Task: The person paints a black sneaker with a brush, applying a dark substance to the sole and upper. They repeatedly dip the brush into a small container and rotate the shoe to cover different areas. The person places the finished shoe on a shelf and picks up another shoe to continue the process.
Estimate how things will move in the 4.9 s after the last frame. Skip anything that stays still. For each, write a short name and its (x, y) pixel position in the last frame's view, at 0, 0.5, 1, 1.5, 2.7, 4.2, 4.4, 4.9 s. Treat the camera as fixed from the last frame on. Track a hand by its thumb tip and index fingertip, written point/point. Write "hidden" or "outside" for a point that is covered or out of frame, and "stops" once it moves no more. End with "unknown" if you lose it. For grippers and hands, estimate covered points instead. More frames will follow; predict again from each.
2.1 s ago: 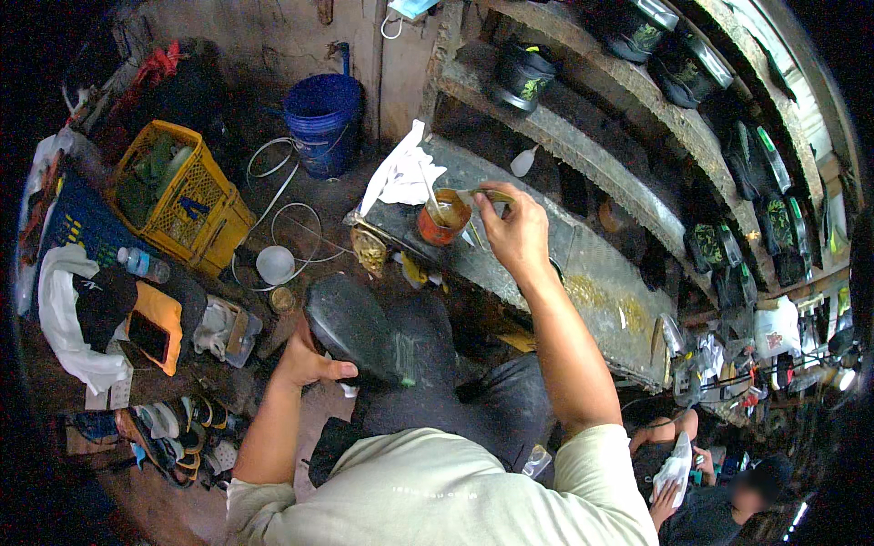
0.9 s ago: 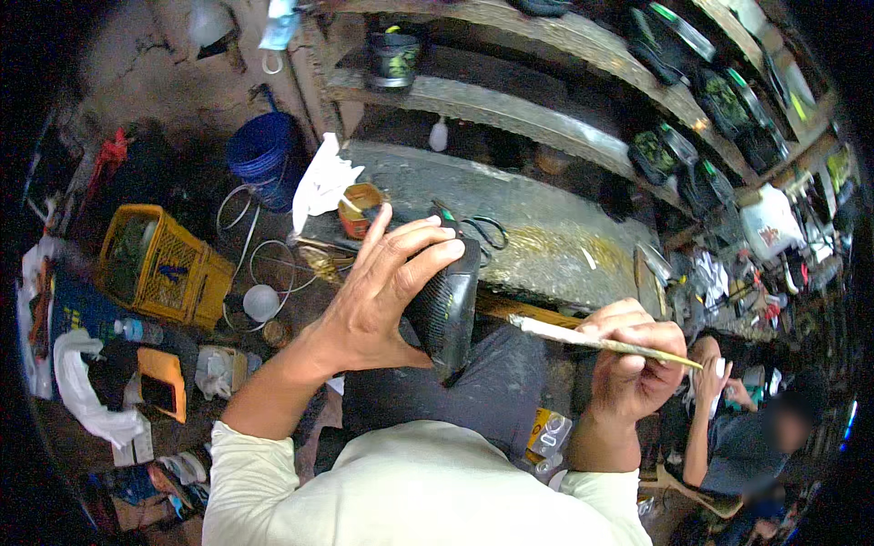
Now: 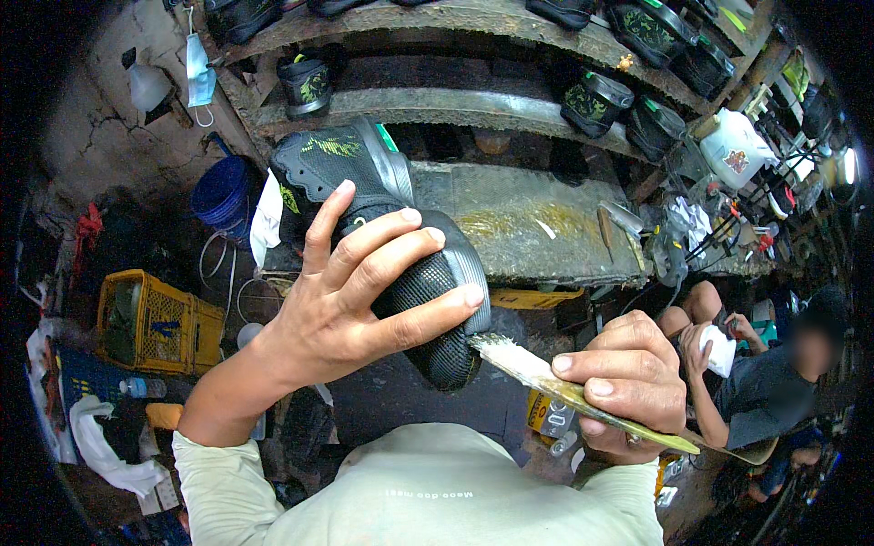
black sneaker with green markings: (399, 246) (383, 255) (397, 268) (420, 329) (410, 325) (403, 336) stops
paintbrush with yellow-green handle: (580, 396) (601, 379) (589, 356) (585, 380) (519, 307) (470, 247) (470, 268) (465, 306)
left hand: (424, 315)/(475, 304) (405, 319)/(449, 303) (412, 346)/(462, 291) (405, 385)/(443, 258) (431, 398)/(415, 260) (350, 363)/(422, 264) (348, 357)/(420, 264) (343, 343)/(418, 268)
right hand: (547, 425)/(582, 387) (564, 401)/(603, 365) (573, 371)/(595, 344) (555, 401)/(582, 367) (524, 319)/(529, 284) (463, 255)/(464, 229) (457, 281)/(459, 248) (451, 322)/(450, 298)

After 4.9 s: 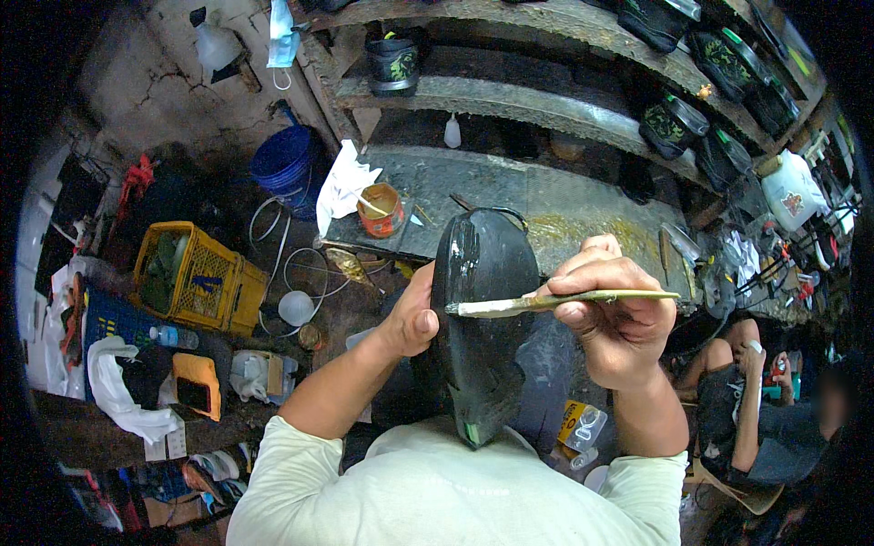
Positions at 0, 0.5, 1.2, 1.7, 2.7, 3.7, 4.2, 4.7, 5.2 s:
black sneaker with green markings: (482, 328) (477, 322) (452, 323) (418, 325) (344, 337) (402, 245) (398, 243) stops
paintbrush with yellow-green handle: (560, 300) (576, 278) (553, 316) (512, 293) (405, 180) (468, 295) (484, 282) (457, 332) (454, 357)
left hand: (430, 320)/(500, 260) (418, 324)/(496, 258) (445, 397)/(442, 249) (432, 396)/(390, 261) (357, 390)/(318, 312) (384, 289)/(348, 241) (392, 302)/(352, 263) (397, 309)/(355, 265) (402, 307)/(361, 262)
right hand: (542, 314)/(551, 290) (557, 306)/(568, 282) (530, 339)/(553, 316) (512, 297)/(515, 280) (400, 187)/(402, 180) (471, 307)/(484, 275) (486, 297)/(504, 267) (455, 350)/(465, 327) (459, 357)/(467, 343)

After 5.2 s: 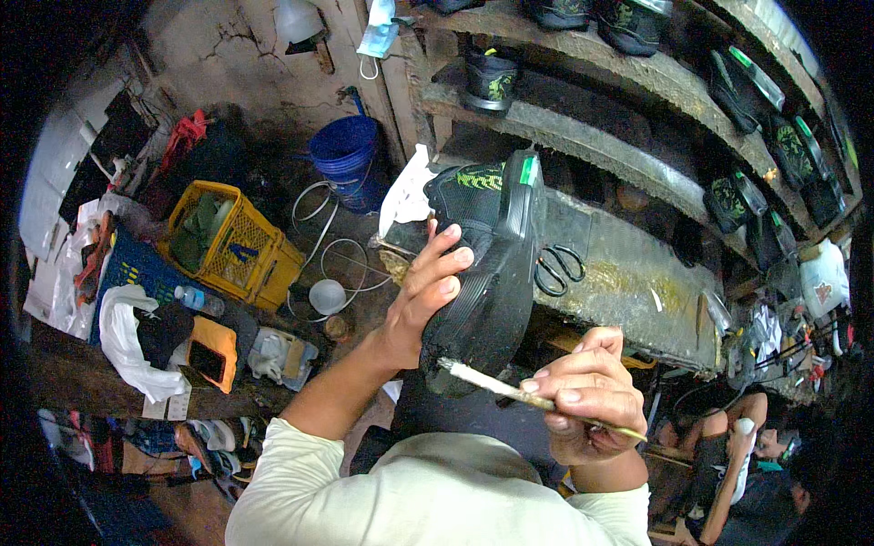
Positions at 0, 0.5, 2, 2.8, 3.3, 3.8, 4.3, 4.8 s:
black sneaker with green markings: (486, 268) (478, 231) (502, 244) (513, 261) (516, 262) (464, 287) (478, 308) (470, 316)
paintbrush with yellow-green handle: (542, 401) (617, 320) (658, 361) (622, 345) (595, 383) (649, 333) (590, 275) (593, 262)
left hand: (474, 335)/(455, 288) (475, 309)/(505, 289) (481, 310)/(465, 286) (489, 339)/(455, 329) (484, 341)/(446, 334) (401, 304)/(432, 233) (396, 229)/(470, 215) (445, 219)/(497, 230)
right hand: (544, 401)/(561, 391) (628, 334)/(633, 316) (657, 378)/(683, 338) (607, 358)/(636, 338) (591, 396)/(617, 376) (650, 350)/(662, 324) (579, 284)/(585, 265) (587, 271)/(588, 257)

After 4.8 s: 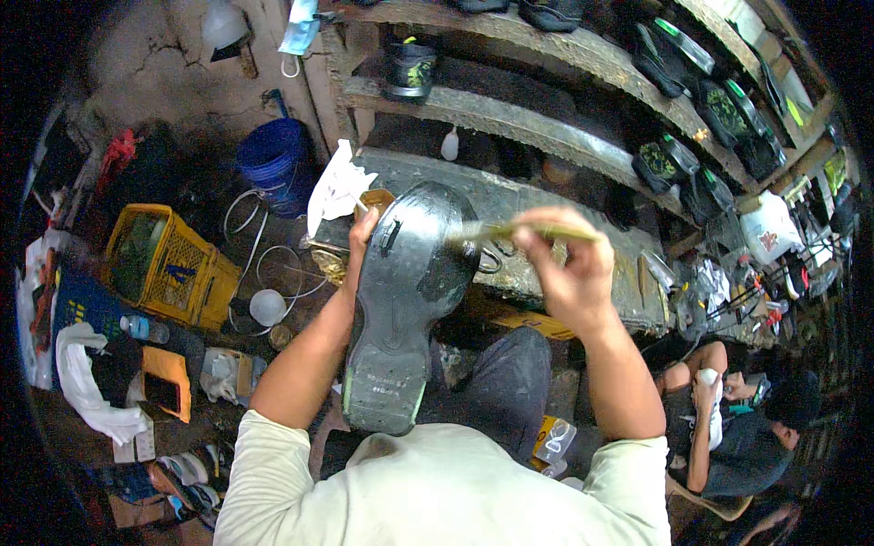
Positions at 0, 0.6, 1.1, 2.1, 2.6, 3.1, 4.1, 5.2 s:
black sneaker with green markings: (407, 303) (409, 323) (385, 323) (303, 351) (318, 334) (330, 343) (349, 357) (352, 325)
paintbrush with yellow-green handle: (522, 231) (504, 230) (450, 226) (407, 197) (415, 190) (466, 202) (442, 326) (509, 291)
left hand: (371, 209)/(423, 214) (396, 220)/(446, 233) (355, 231)/(398, 238) (258, 269)/(299, 266) (286, 237)/(322, 244) (341, 227)/(378, 240) (388, 228)/(420, 256) (410, 242)/(416, 232)
right hand: (517, 240)/(516, 226) (491, 254)/(484, 241) (464, 234)/(458, 222) (409, 198)/(411, 190) (411, 197)/(413, 189) (465, 212)/(466, 200) (433, 348)/(434, 310) (490, 302)/(503, 282)

